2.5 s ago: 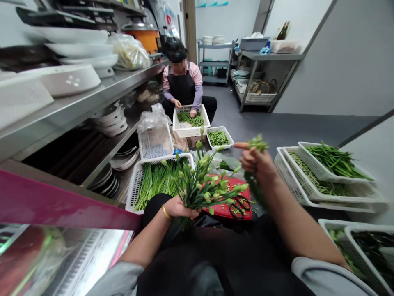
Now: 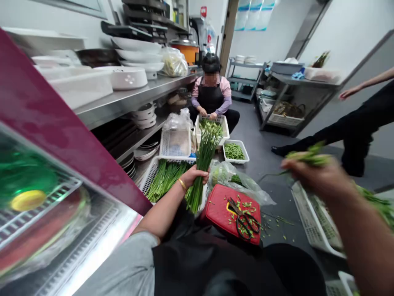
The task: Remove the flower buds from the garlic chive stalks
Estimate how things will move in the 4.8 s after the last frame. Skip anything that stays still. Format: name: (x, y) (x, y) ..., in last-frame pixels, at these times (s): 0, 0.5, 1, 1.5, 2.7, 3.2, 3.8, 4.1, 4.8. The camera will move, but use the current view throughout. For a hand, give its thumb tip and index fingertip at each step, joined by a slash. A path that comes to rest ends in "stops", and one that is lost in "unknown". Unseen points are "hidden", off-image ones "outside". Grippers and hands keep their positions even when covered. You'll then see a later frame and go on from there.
large bunch of garlic chives: (203, 163) (219, 181) (213, 151) (227, 180) (239, 183) (246, 187) (243, 175) (236, 151) (225, 171)
small handful of garlic chives: (305, 164) (238, 168) (233, 172) (246, 174) (258, 175) (263, 178) (256, 168) hidden hidden
left hand: (208, 176)/(208, 174) (223, 185)/(227, 182) (217, 166)/(222, 162) (230, 185)/(240, 187) (233, 180)/(253, 196) (247, 201)/(259, 197) (245, 196)/(250, 195) (240, 167)/(236, 168) (238, 177)/(234, 176)
right hand: (268, 167)/(267, 173) (236, 145)/(233, 154) (228, 151)/(227, 158) (242, 147)/(242, 155) (262, 152)/(256, 159) (270, 156)/(262, 166) (254, 149)/(247, 158) (257, 139)/(258, 131) (215, 191)/(216, 189)

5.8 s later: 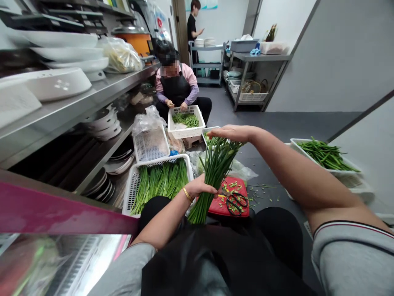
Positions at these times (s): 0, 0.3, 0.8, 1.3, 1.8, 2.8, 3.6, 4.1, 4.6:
large bunch of garlic chives: (211, 177) (206, 175) (210, 179) (212, 176) (213, 174) (209, 175) (191, 164) (209, 166) (224, 176)
black scissors: (233, 200) (233, 200) (233, 200) (233, 200) (233, 200) (233, 200) (229, 195) (267, 203) (279, 197)
left hand: (217, 193)/(219, 188) (212, 186)/(215, 181) (215, 190)/(221, 183) (211, 190)/(217, 190) (218, 185)/(217, 186) (215, 192)/(215, 187) (200, 168)/(198, 168) (212, 177)/(208, 176) (227, 193)/(220, 192)
right hand: (210, 130)/(210, 133) (241, 103)/(232, 110) (209, 167)/(206, 164) (213, 168)/(207, 164) (211, 158)/(211, 158) (204, 135)/(204, 138) (234, 201)/(234, 199) (253, 217)/(254, 218) (251, 196)/(244, 188)

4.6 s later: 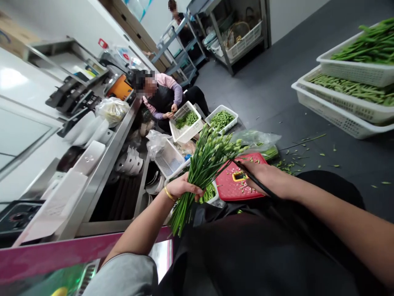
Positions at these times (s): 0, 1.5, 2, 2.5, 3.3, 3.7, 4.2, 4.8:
large bunch of garlic chives: (197, 177) (204, 188) (202, 193) (199, 197) (186, 193) (186, 192) stops
black scissors: (255, 178) (254, 188) (255, 186) (252, 177) (240, 176) (249, 173) (243, 176) (238, 185)
left hand: (201, 193)/(200, 193) (205, 206)/(206, 206) (205, 207)/(205, 206) (205, 204)/(206, 201) (195, 207)/(195, 205) (193, 206)/(193, 205) (193, 206)/(193, 204) (195, 198)/(194, 197)
right hand: (247, 179)/(240, 171) (247, 186)/(251, 187) (249, 191)/(254, 190) (246, 186)/(253, 191) (237, 182)/(244, 180) (243, 179)/(253, 181) (239, 186)/(245, 185) (236, 191)/(247, 194)

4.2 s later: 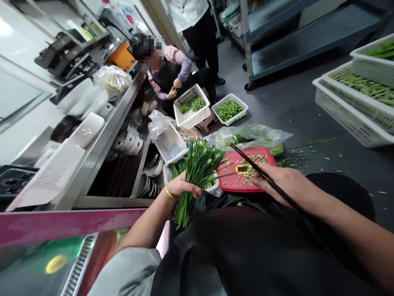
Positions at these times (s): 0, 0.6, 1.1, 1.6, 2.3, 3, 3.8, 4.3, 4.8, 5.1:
black scissors: (257, 169) (249, 177) (251, 170) (246, 176) stops
left hand: (201, 192)/(199, 191) (203, 185)/(201, 184) (198, 172)/(196, 172) (199, 179)/(198, 180) (204, 183)/(200, 186) (203, 187)/(200, 189) (210, 186)/(206, 187) (207, 188)/(205, 187) (208, 186)/(206, 185) (213, 184)/(207, 187)
right hand: (252, 178)/(257, 178) (247, 183)/(257, 188) (250, 172)/(257, 173) (241, 145)/(237, 141) (229, 152)/(233, 156) (219, 156)/(224, 157) (214, 154)/(213, 157) (213, 147)/(216, 147) (218, 153)/(220, 155) (225, 140)/(229, 148)

